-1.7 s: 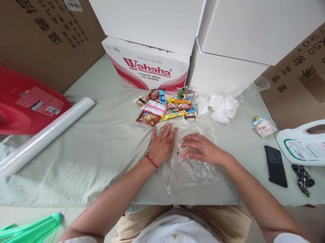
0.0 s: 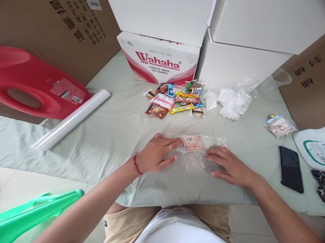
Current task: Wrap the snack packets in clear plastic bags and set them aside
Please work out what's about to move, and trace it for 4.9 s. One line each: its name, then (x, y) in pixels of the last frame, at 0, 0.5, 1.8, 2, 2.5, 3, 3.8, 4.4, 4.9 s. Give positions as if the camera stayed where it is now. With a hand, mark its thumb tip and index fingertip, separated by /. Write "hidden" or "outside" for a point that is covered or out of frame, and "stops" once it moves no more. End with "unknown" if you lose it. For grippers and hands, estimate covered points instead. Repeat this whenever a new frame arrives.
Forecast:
clear plastic wrap sheet: (194, 154) (195, 152) (196, 141) (196, 141) (198, 142) (202, 141) (202, 143) (198, 142) (195, 146)
left hand: (173, 157)/(182, 145) (178, 171)/(179, 150) (174, 143)/(169, 155) (170, 142)/(168, 147) (172, 142)/(171, 145) (192, 147)/(198, 141) (193, 143)/(188, 129) (189, 140)/(188, 139) (190, 141)/(185, 141)
right hand: (211, 175)/(205, 160) (214, 150)/(209, 152) (213, 135)/(214, 138) (218, 133)/(218, 133) (194, 146)/(187, 141) (205, 140)/(201, 130) (205, 133)/(204, 137) (182, 159)/(179, 145) (200, 168)/(192, 157)

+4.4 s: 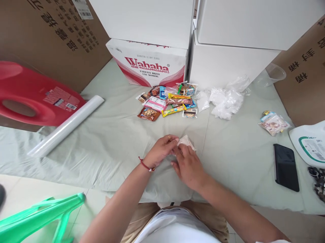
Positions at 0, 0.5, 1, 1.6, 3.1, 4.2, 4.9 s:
small peach-colored snack packet: (186, 143) (183, 147) (189, 148) (188, 160) (284, 112) (262, 111) (262, 111)
clear plastic wrap sheet: (186, 143) (183, 147) (189, 148) (188, 159) (284, 112) (262, 111) (262, 111)
clear plastic wrap sheet: (203, 101) (203, 101) (203, 101) (203, 101) (203, 101) (202, 128) (195, 132)
left hand: (179, 141)/(180, 140) (181, 142)/(177, 143) (179, 138)/(182, 143) (188, 148)/(187, 150) (126, 158)/(126, 158) (192, 130)/(190, 135) (192, 136)/(190, 141)
right hand: (174, 161)/(170, 147) (190, 170)/(182, 159) (193, 146)/(186, 143) (193, 148)/(190, 152) (264, 106)/(257, 108) (201, 135)/(201, 136) (196, 139)/(197, 139)

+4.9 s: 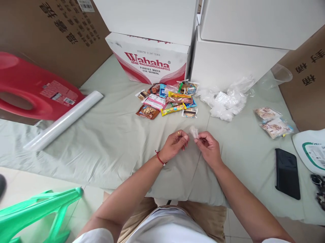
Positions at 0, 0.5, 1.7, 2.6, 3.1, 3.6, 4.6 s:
clear plastic wrap sheet: (194, 132) (196, 133) (187, 129) (194, 146) (198, 148) (198, 152) (195, 141)
left hand: (190, 137)/(188, 141) (183, 134)/(179, 136) (176, 125)/(173, 129) (184, 136)/(187, 128) (171, 121)/(174, 127) (178, 125)/(179, 130) (168, 128)/(171, 126)
right hand: (195, 139)/(195, 140) (209, 131)/(212, 133) (205, 135)/(201, 135) (193, 140)/(196, 142) (208, 141)/(210, 143) (207, 123)/(205, 123) (206, 120)/(210, 124)

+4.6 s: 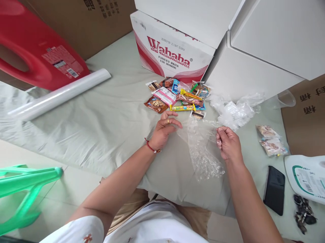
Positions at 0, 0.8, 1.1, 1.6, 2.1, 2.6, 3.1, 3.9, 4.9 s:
clear plastic wrap sheet: (202, 145) (215, 152) (217, 155) (196, 151) (195, 146) (199, 151) (200, 159) (210, 158) (186, 162)
left hand: (177, 127)/(181, 125) (214, 146)/(203, 149) (203, 145)/(195, 145) (171, 135)/(165, 134) (173, 131)/(166, 129) (172, 133)/(166, 129) (175, 136)/(170, 132) (192, 144)/(194, 145) (176, 139)/(182, 127)
right hand: (217, 127)/(218, 131) (230, 139)/(229, 141) (235, 141)/(233, 144) (227, 132)/(229, 136) (205, 168)/(206, 157) (225, 173)/(219, 170) (223, 173)/(210, 172) (174, 163)/(170, 153) (186, 160)/(180, 154)

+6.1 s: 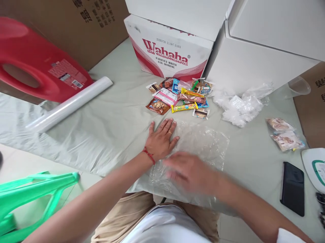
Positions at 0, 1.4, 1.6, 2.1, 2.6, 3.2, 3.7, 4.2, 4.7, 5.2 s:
clear plastic wrap sheet: (193, 157) (193, 157) (193, 157) (193, 157) (193, 157) (184, 157) (182, 164) (182, 165) (184, 167) (190, 169)
pink Nabati wafer packet: (166, 97) (196, 150) (190, 151) (190, 149) (186, 150) stops
left hand: (177, 137)/(178, 124) (174, 133)/(175, 122) (172, 132)/(173, 122) (173, 133)/(174, 121) (169, 131)/(167, 119) (172, 136)/(167, 114) (153, 145)/(155, 151) (180, 151)/(185, 135) (167, 156)/(172, 157) (176, 167)/(186, 161)
right hand: (168, 172)/(162, 163) (205, 138)/(200, 138) (201, 144)/(198, 141) (188, 156)/(189, 142) (193, 130)/(196, 119) (197, 135)/(192, 135) (200, 160)/(190, 159) (202, 160)/(187, 155) (203, 161)/(193, 151) (204, 162)/(191, 153)

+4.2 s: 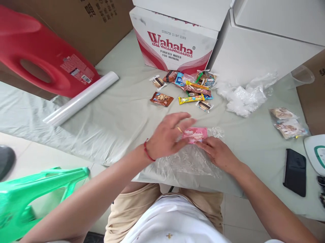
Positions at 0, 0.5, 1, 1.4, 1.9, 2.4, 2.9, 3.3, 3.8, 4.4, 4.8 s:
clear plastic wrap sheet: (190, 153) (192, 153) (198, 154) (198, 154) (198, 155) (196, 157) (193, 158) (189, 148) (186, 140) (191, 141) (197, 142)
left hand: (189, 137)/(193, 123) (175, 144)/(179, 145) (185, 152)/(195, 147) (185, 150)/(194, 144) (184, 150)/(195, 145) (182, 151)/(192, 148) (178, 148)/(190, 150) (178, 145)/(189, 149) (166, 142)/(168, 122) (153, 132)/(150, 123) (188, 148)/(196, 143)
right hand: (208, 148)/(194, 144) (209, 148)/(200, 139) (210, 149)/(198, 141) (225, 137)/(226, 121) (231, 138)/(231, 141) (223, 137)/(219, 133) (202, 177)/(193, 169) (208, 139)/(201, 139) (202, 132)/(197, 133) (216, 127)/(214, 122) (217, 135)/(215, 135)

